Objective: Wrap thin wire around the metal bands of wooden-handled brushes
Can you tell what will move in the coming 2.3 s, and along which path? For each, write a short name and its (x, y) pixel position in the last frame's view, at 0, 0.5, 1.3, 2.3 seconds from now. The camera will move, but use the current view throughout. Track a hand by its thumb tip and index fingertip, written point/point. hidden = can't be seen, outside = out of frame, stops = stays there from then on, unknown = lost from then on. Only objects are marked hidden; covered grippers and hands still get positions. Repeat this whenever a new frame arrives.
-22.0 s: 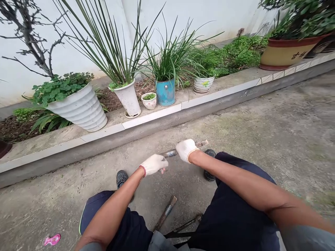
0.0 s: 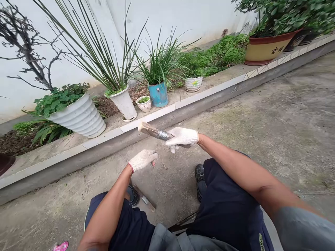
wooden handle wrapped with wire: (165, 136) (176, 151) (172, 140) (164, 154)
right hand: (165, 146)/(167, 145) (182, 158)/(181, 155) (175, 147)/(177, 144) (171, 162)/(174, 157)

